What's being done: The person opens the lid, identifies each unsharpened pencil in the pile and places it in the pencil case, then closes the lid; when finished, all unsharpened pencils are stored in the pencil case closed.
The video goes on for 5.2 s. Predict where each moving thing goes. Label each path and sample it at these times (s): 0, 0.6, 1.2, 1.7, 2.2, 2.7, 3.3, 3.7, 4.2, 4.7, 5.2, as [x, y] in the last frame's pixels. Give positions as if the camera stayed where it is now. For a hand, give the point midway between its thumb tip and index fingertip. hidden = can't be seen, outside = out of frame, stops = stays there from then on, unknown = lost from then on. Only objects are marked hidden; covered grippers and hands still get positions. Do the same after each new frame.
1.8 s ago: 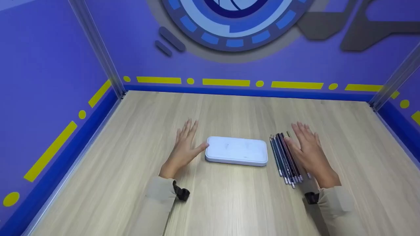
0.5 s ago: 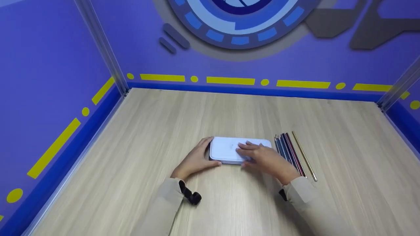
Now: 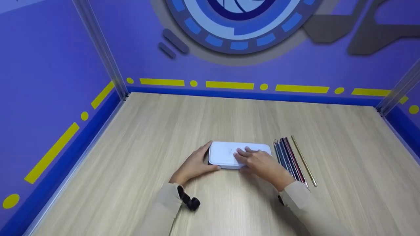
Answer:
white plastic pencil case: [240, 155] [240, 155] [239, 155] [240, 154] [240, 150] [240, 146] stops
right hand: [240, 164] [240, 164] [244, 158] [256, 148] [266, 138] [267, 127] [270, 118] [270, 120] [269, 123] [271, 121] [281, 136]

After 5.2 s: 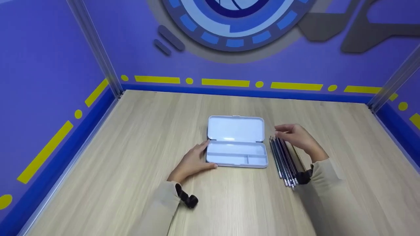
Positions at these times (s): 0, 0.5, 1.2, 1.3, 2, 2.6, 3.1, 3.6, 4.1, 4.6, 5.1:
gold unsharpened pencil: [297, 155] [297, 155] [299, 156] [299, 156] [293, 148] [279, 137] [258, 137] [246, 140] [240, 142] [238, 143] hidden
right hand: [277, 132] [293, 147] [299, 157] [300, 157] [294, 149] [281, 141] [264, 141] [251, 144] [244, 146] [242, 147] [241, 148]

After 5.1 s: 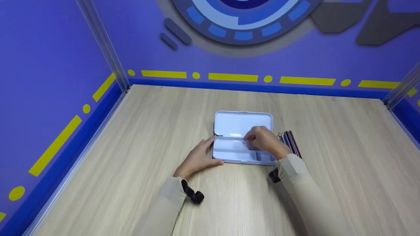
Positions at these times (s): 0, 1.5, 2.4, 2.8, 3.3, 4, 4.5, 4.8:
dark maroon unsharpened pencil: [301, 156] [301, 156] [301, 155] [303, 155] [305, 155] [305, 150] [302, 142] [298, 138]
right hand: [249, 144] [289, 141] [299, 151] [300, 152] [302, 152] [302, 148] [302, 141] [298, 138]

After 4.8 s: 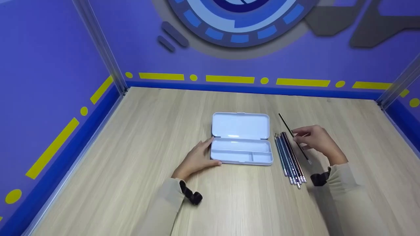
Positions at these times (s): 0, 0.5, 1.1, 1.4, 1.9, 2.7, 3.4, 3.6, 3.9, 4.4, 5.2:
dark maroon unsharpened pencil: [295, 138] [285, 133] [269, 130] [259, 131] [249, 135] [243, 143] [242, 150] stops
right hand: [295, 139] [286, 134] [270, 133] [260, 134] [250, 138] [243, 145] [243, 146] [244, 145] [251, 141] [270, 136] [289, 143]

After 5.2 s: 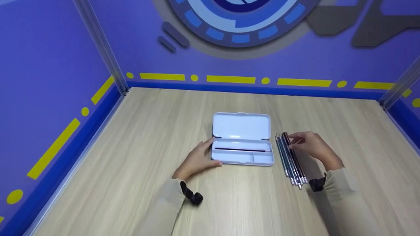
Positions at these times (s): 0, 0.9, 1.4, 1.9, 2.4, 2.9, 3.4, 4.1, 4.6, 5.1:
red unsharpened pencil: [297, 157] [298, 156] [301, 156] [302, 156] [300, 150] [294, 140] [281, 133] [264, 128] [253, 129] [247, 134]
right hand: [290, 144] [297, 153] [297, 153] [298, 152] [298, 147] [293, 140] [282, 134] [266, 131] [255, 132] [249, 136]

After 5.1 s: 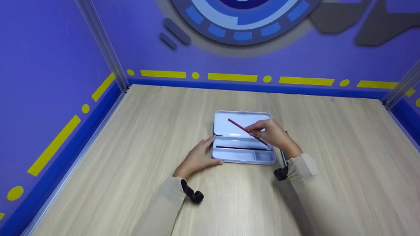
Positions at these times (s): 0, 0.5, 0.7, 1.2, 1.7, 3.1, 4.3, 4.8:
red unsharpened pencil: [249, 132] [244, 140] [243, 146] stops
black unsharpened pencil: [295, 156] [295, 156] [295, 156] [295, 156] [295, 156] [299, 155] [290, 136] [275, 127]
right hand: [250, 135] [244, 143] [244, 143] [251, 142] [270, 141] [298, 155] [291, 138] [277, 129]

